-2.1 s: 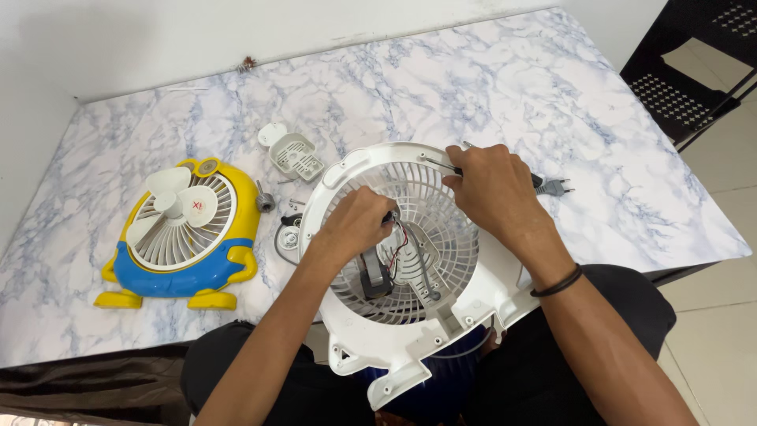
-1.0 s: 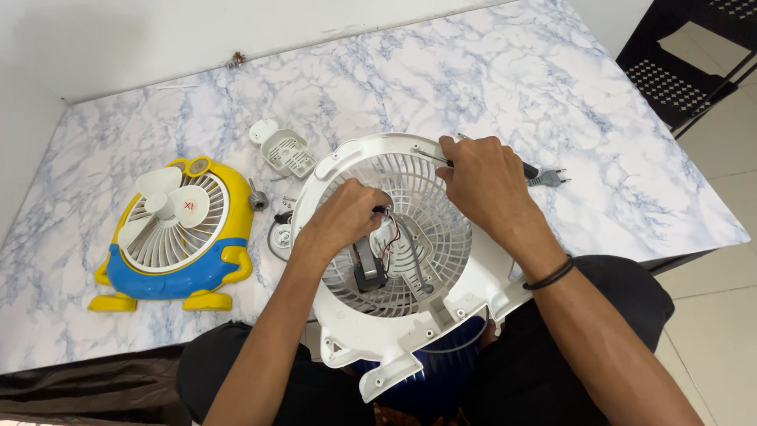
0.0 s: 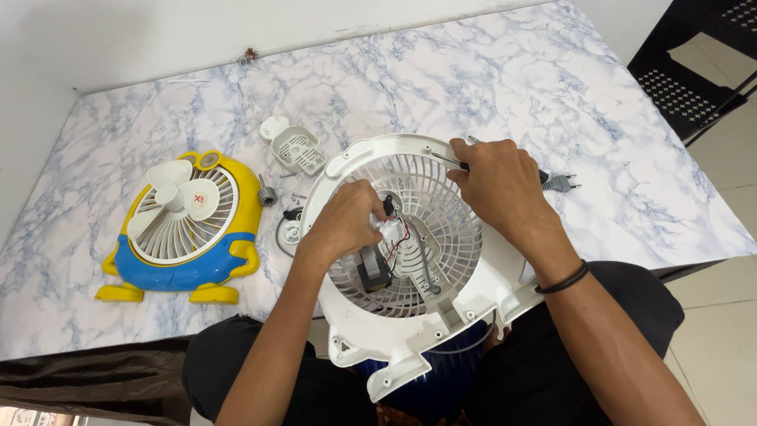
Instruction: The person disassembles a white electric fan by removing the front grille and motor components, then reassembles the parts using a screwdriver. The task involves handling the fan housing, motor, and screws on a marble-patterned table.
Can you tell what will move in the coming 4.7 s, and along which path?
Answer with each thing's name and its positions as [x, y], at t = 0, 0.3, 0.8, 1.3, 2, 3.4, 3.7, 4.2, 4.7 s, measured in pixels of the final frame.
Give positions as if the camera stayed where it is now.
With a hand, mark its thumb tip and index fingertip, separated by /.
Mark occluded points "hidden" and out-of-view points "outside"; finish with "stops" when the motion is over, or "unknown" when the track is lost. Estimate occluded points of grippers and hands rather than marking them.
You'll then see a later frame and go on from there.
left hand: [375, 239]/[380, 221] [374, 244]/[377, 228] [361, 231]/[370, 221] [371, 235]/[370, 216] [375, 217]/[379, 210] [379, 219]/[379, 219] [383, 217]/[380, 218] [386, 228]/[383, 196] [378, 243]/[377, 195]

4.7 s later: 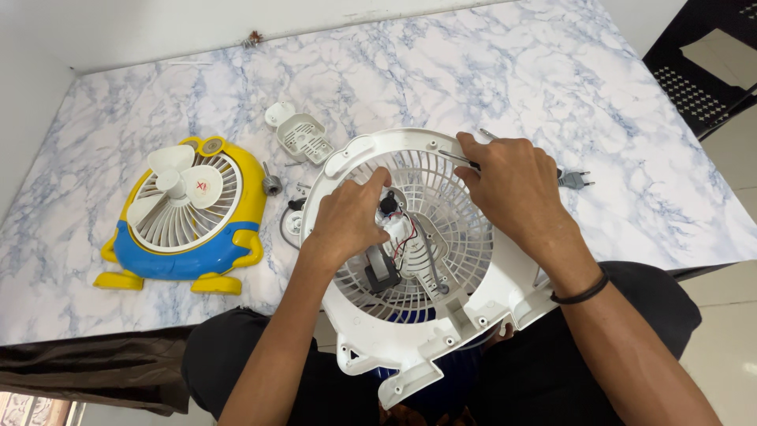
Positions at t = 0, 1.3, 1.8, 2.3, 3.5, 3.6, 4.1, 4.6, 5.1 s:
white fan housing with grille: [420, 248] [418, 254] [416, 256] [414, 254] [415, 234] [410, 233] [449, 201] [390, 200] [373, 209]
fan motor with yellow coil: [380, 270] [383, 277] [383, 279] [379, 278] [379, 251] [379, 249] [390, 192] [385, 219] [381, 240]
small black rotary switch: [389, 204] hidden [392, 218] [389, 216] [396, 185] [398, 180] [429, 115] hidden hidden
black-handled screwdriver: [471, 163] [467, 164] [464, 165] [462, 167] [489, 162] [483, 172] [607, 197] [396, 356] [362, 381]
left hand: [382, 236]/[382, 186] [382, 233]/[381, 219] [379, 229]/[379, 219] [380, 229]/[378, 217] [394, 199]/[397, 179] [397, 193]/[395, 176] [391, 187]/[387, 174] [283, 148]/[278, 127] [276, 153]/[283, 134]
right hand: [459, 174]/[460, 143] [453, 176]/[451, 144] [450, 175]/[450, 144] [451, 176]/[451, 144] [460, 171]/[459, 146] [456, 174]/[452, 157] [553, 158]/[561, 140] [383, 290]/[378, 289] [362, 345]/[342, 332]

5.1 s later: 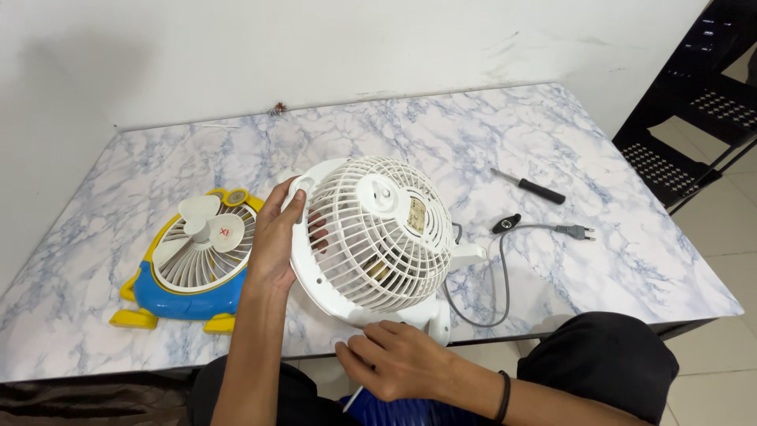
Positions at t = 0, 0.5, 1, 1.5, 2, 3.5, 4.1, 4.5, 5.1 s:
white fan housing with grille: [376, 243] [372, 244] [377, 248] [388, 239] [392, 243] [424, 238] [474, 238] stops
fan motor with yellow coil: [381, 270] [378, 261] [382, 268] [380, 262] [387, 268] [402, 285] [439, 295] stops
black-handled screwdriver: [358, 391] [520, 173] [506, 182] [490, 192] [471, 203] [505, 168] [514, 129] stops
black-handled screwdriver: [532, 187] [537, 174] [539, 167] [510, 172] [510, 172] hidden hidden hidden hidden
left hand: [303, 191]/[308, 177] [303, 192]/[307, 178] [312, 202]/[312, 181] [337, 199]/[329, 168] [336, 200]/[328, 169] [359, 223]/[350, 163] [478, 179]/[472, 165] [489, 177]/[472, 164] [492, 186]/[470, 160]
right hand: [360, 360]/[344, 343] [504, 177]/[498, 160] [556, 184]/[551, 180] [535, 180]/[536, 167] [438, 204]/[435, 191] [462, 178]/[458, 168] [508, 161]/[505, 164] stops

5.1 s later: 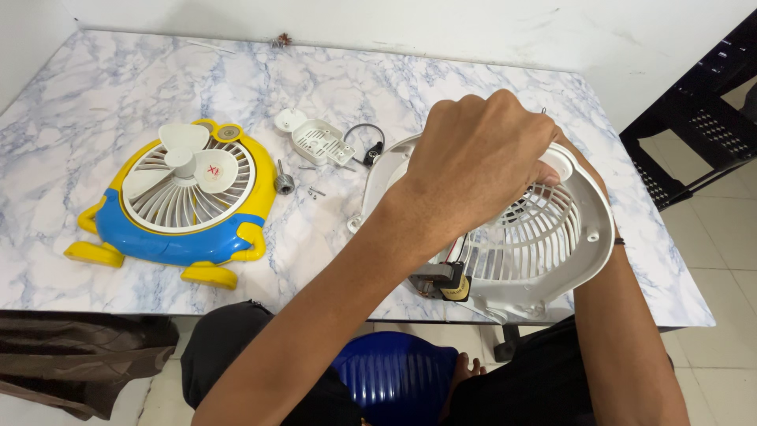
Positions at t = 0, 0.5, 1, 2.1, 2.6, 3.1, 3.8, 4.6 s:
white fan housing with grille: [494, 227] [497, 228] [503, 230] [479, 218] [477, 217] [482, 218] stops
black-handled screwdriver: [544, 114] [543, 114] [553, 121] [540, 127] [539, 123] [543, 127] stops
left hand: [559, 176]/[537, 141] [559, 178]/[527, 148] [562, 179]/[530, 149] [493, 173]/[495, 153] [503, 161]/[502, 148] stops
right hand: [529, 145]/[527, 145] [530, 143]/[529, 144] [525, 144]/[525, 144] [510, 136]/[497, 132] [511, 130]/[508, 130] [507, 150]/[495, 134] [505, 149]/[494, 139] [507, 152]/[497, 141]

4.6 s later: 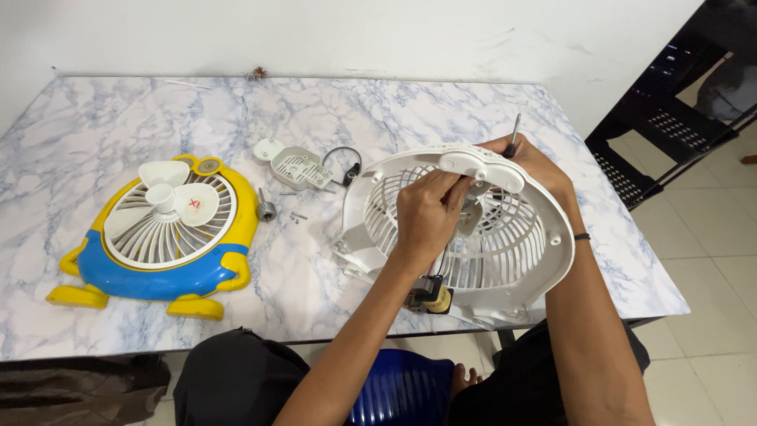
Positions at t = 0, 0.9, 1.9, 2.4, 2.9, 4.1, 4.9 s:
fan motor with yellow coil: [429, 295] [429, 295] [427, 296] [435, 304] [440, 317] [439, 319] [433, 319]
small black rotary switch: hidden hidden [468, 184] [467, 182] [471, 211] [438, 206] [435, 213]
black-handled screwdriver: [511, 144] [509, 142] [512, 149] [512, 150] [512, 150] [628, 198] [458, 366]
left hand: [470, 178]/[468, 165] [468, 175]/[466, 162] [465, 178]/[467, 160] [458, 186]/[460, 167] [468, 210]/[459, 203] [433, 206]/[430, 198] [432, 215]/[427, 206]
right hand: [476, 168]/[467, 158] [477, 170]/[461, 151] [481, 173]/[470, 159] [481, 166]/[470, 150] [483, 166]/[473, 151] [664, 155]/[643, 159] [454, 360]/[437, 341]

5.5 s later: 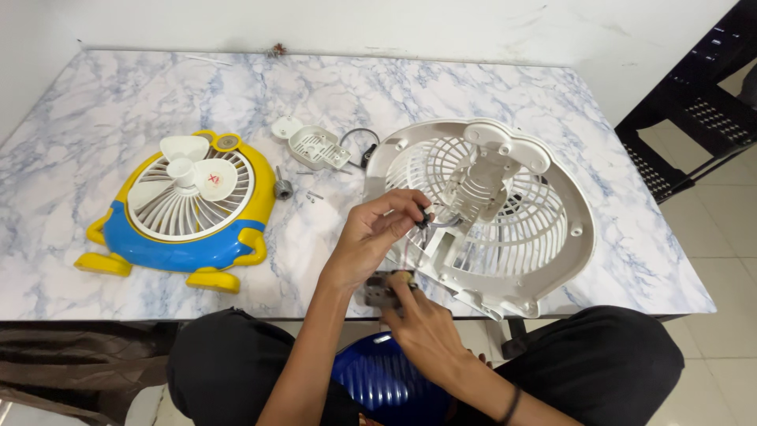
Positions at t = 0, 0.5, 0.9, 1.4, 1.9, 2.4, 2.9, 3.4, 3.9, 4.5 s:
white fan housing with grille: [483, 215] [483, 215] [483, 215] [483, 215] [486, 191] [459, 203] [438, 198] [438, 209] [413, 226] [393, 227]
fan motor with yellow coil: [388, 289] [384, 273] [407, 278] [467, 238] [480, 223] [453, 237] [426, 226] [425, 243] [394, 268] [370, 267]
small black rotary switch: [423, 218] [410, 203] [433, 192] [439, 187] [421, 183] [385, 204] [369, 185] [373, 176] [400, 182] [402, 185]
black-handled screwdriver: [421, 330] [382, 315] [415, 332] [486, 264] [521, 229] [480, 221] [540, 153] [513, 132] [487, 166] [471, 172]
left hand: [414, 224]/[418, 221] [416, 218]/[409, 197] [439, 206]/[435, 178] [448, 201]/[442, 175] [433, 184]/[416, 186] [392, 210]/[387, 199] [375, 196]/[367, 183] [374, 184]/[366, 177] [394, 195]/[393, 191] [405, 193]/[408, 181]
right hand: [395, 322]/[396, 312] [380, 302]/[381, 294] [409, 314]/[406, 304] [462, 262]/[458, 251] [488, 237]/[484, 231] [452, 232]/[451, 240] [510, 156]/[493, 167] [484, 145]/[482, 142] [467, 167]/[465, 189] [454, 169]/[451, 187]

